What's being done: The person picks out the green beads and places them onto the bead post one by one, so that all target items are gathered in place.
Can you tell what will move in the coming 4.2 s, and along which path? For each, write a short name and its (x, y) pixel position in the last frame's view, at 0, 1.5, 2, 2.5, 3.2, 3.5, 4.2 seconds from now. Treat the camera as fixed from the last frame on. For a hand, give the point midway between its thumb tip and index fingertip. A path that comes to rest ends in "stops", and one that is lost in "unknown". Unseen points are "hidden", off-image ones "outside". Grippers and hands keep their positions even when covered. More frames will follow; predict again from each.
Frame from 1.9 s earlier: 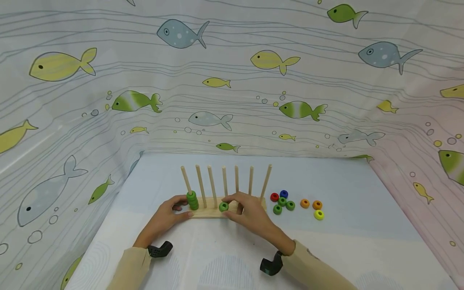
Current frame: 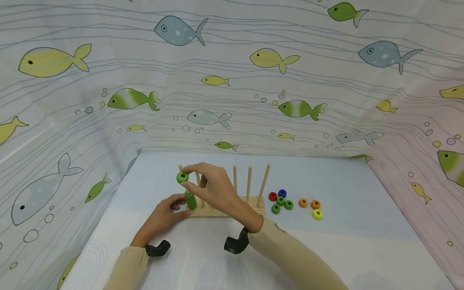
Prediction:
green bead: (183, 177) (188, 190) stops
right hand: (178, 179) (174, 167) (176, 176) (189, 187) (206, 197) (213, 200) (230, 210)

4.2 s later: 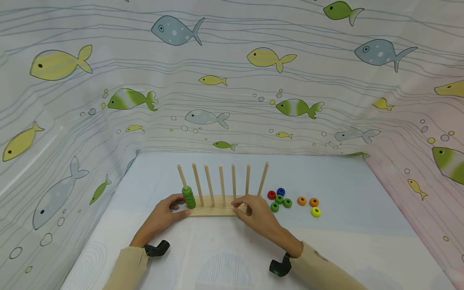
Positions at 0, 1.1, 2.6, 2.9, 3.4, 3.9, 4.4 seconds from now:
right hand: (229, 209) (259, 211) (284, 204) (284, 203) (285, 204) (284, 204) (280, 207)

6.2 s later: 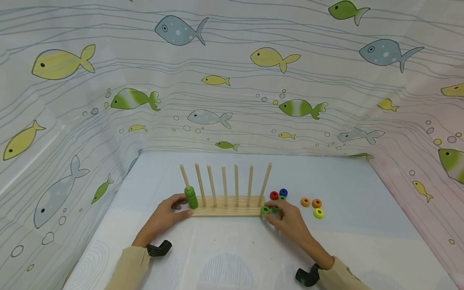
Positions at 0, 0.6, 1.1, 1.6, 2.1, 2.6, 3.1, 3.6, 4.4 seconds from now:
green bead: (265, 210) (254, 210) (244, 210) (232, 208) (221, 206) (211, 204) (203, 199) (196, 192) (184, 174)
right hand: (261, 213) (249, 213) (239, 214) (227, 211) (216, 209) (204, 206) (196, 202) (189, 195) (178, 176)

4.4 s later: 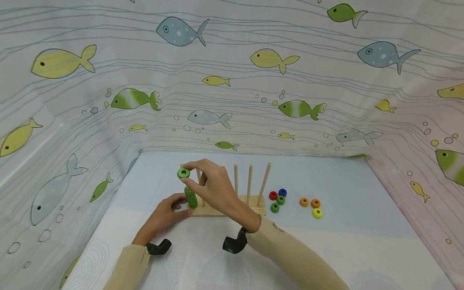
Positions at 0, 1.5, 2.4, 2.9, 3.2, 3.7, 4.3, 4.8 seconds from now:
green bead: (183, 173) (188, 185) stops
right hand: (178, 174) (177, 167) (196, 189) (211, 195) (219, 199) (235, 205) (254, 211) (266, 212)

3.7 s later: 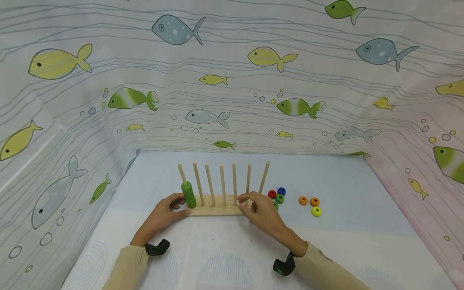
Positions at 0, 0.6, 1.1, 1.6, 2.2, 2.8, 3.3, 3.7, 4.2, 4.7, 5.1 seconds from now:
green bead: (276, 205) (276, 205) (276, 205) (276, 205) (276, 205) (275, 205) (278, 203) (276, 203) (268, 205) (259, 206) (252, 205)
right hand: (233, 205) (253, 210) (265, 211) (273, 207) (272, 208) (270, 208) (273, 206) (271, 206) (264, 207) (254, 208) (246, 208)

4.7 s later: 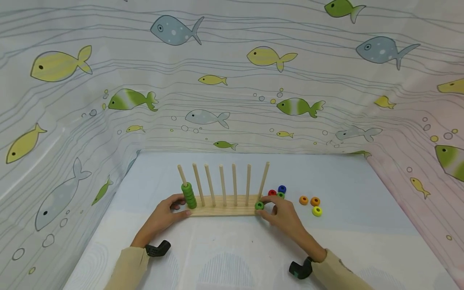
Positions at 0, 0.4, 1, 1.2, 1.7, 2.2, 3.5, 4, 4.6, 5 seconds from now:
green bead: (259, 206) (252, 205) (238, 201) (233, 200) (221, 200) (209, 200) (190, 191) (183, 184) (179, 174) (179, 167)
right hand: (254, 209) (247, 208) (233, 204) (227, 203) (215, 203) (204, 203) (183, 193) (177, 186) (173, 176) (173, 168)

